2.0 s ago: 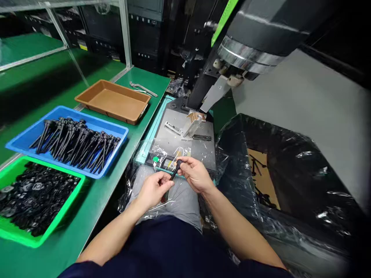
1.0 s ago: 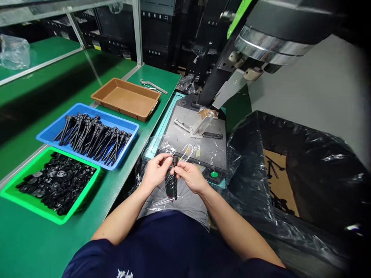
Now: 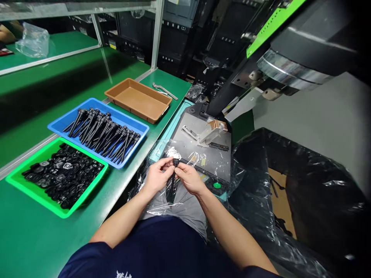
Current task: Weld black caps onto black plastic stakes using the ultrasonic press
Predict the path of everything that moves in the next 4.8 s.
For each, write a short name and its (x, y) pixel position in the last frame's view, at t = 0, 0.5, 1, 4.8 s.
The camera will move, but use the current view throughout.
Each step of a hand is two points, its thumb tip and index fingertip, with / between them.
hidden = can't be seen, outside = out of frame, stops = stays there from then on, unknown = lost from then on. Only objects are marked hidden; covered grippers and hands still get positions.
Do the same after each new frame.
black plastic stake with cap: (173, 176) (163, 161) (189, 164) hidden
left hand: (174, 167)/(174, 158) (164, 165)/(163, 165) (118, 148)/(119, 146) unknown
right hand: (174, 168)/(174, 173) (165, 154)/(164, 152) (192, 167)/(187, 163) outside

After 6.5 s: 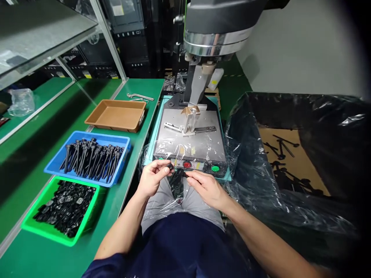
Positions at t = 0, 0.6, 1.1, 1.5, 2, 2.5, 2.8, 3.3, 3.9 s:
black plastic stake: (183, 175) (175, 171) (171, 168) (170, 170) (175, 164) (179, 163) (182, 151) (182, 154) (182, 154)
round black cap: (170, 166) (169, 166) (167, 167) (167, 169) (173, 157) (178, 152) (186, 142) stops
left hand: (170, 170)/(169, 163) (167, 169)/(170, 162) (166, 170)/(168, 163) (165, 172)/(167, 166) (173, 162)/(172, 152) (180, 157)/(174, 143) (180, 159)/(178, 154) (179, 170)/(180, 168) (180, 168)/(178, 167)
right hand: (188, 178)/(181, 176) (179, 173)/(173, 170) (176, 172)/(171, 167) (174, 173)/(169, 171) (174, 165)/(173, 164) (181, 154)/(173, 147) (185, 145)/(181, 140) (186, 141)/(182, 135) (186, 147)/(183, 134)

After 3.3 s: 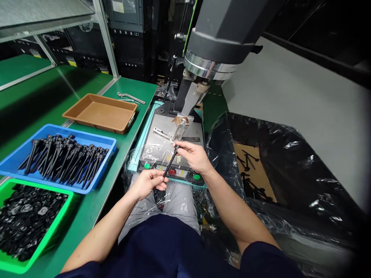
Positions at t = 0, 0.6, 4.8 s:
left hand: (166, 178)/(167, 176) (167, 176)/(165, 174) (52, 222)/(55, 214)

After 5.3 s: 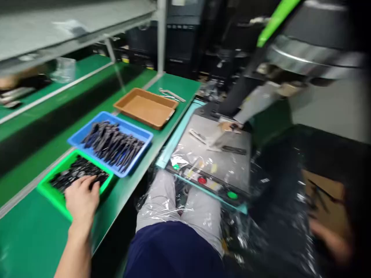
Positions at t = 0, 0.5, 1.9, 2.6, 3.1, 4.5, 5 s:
clear plastic film sheet: (188, 189) (195, 191) (214, 146) (207, 156) (207, 159) (208, 162) (209, 162)
left hand: (99, 179)/(99, 176) (172, 154)/(175, 156) (199, 106)/(190, 110) (197, 115)/(194, 119) (197, 121)/(196, 123) (237, 134)/(234, 122) (237, 133)/(233, 124)

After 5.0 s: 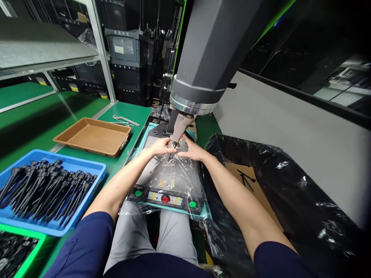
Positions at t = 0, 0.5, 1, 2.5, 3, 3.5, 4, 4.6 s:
left hand: (176, 151)/(174, 143) (174, 150)/(169, 136) (152, 220)/(151, 217) (141, 205)/(137, 193) (139, 204)/(138, 193) unknown
right hand: (178, 155)/(179, 136) (217, 222)/(208, 188) (184, 219)/(184, 221) (191, 204)/(193, 208) (192, 205)/(193, 208) (191, 208)/(194, 208) (205, 211)/(201, 211) (206, 222)/(202, 221)

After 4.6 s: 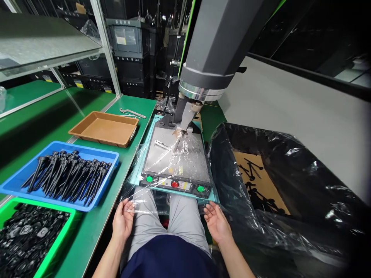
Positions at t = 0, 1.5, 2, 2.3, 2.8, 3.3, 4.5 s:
black plastic stake: (179, 141) (180, 139) (188, 141) (186, 168) (177, 174) (155, 177) hidden
round black cap: (183, 132) (183, 132) (198, 139) (198, 154) (182, 162) (156, 168) hidden
left hand: (123, 204)/(127, 200) (136, 234)/(133, 245) (145, 216)/(146, 216) (161, 191)/(163, 187) (173, 187)/(173, 187) (159, 187)/(161, 186) (49, 186)/(48, 183)
right hand: (214, 203)/(211, 203) (182, 134)/(181, 131) (193, 141)/(193, 135) (201, 156)/(195, 149) (184, 170)/(181, 161) (152, 180)/(153, 174) (149, 194)/(150, 182)

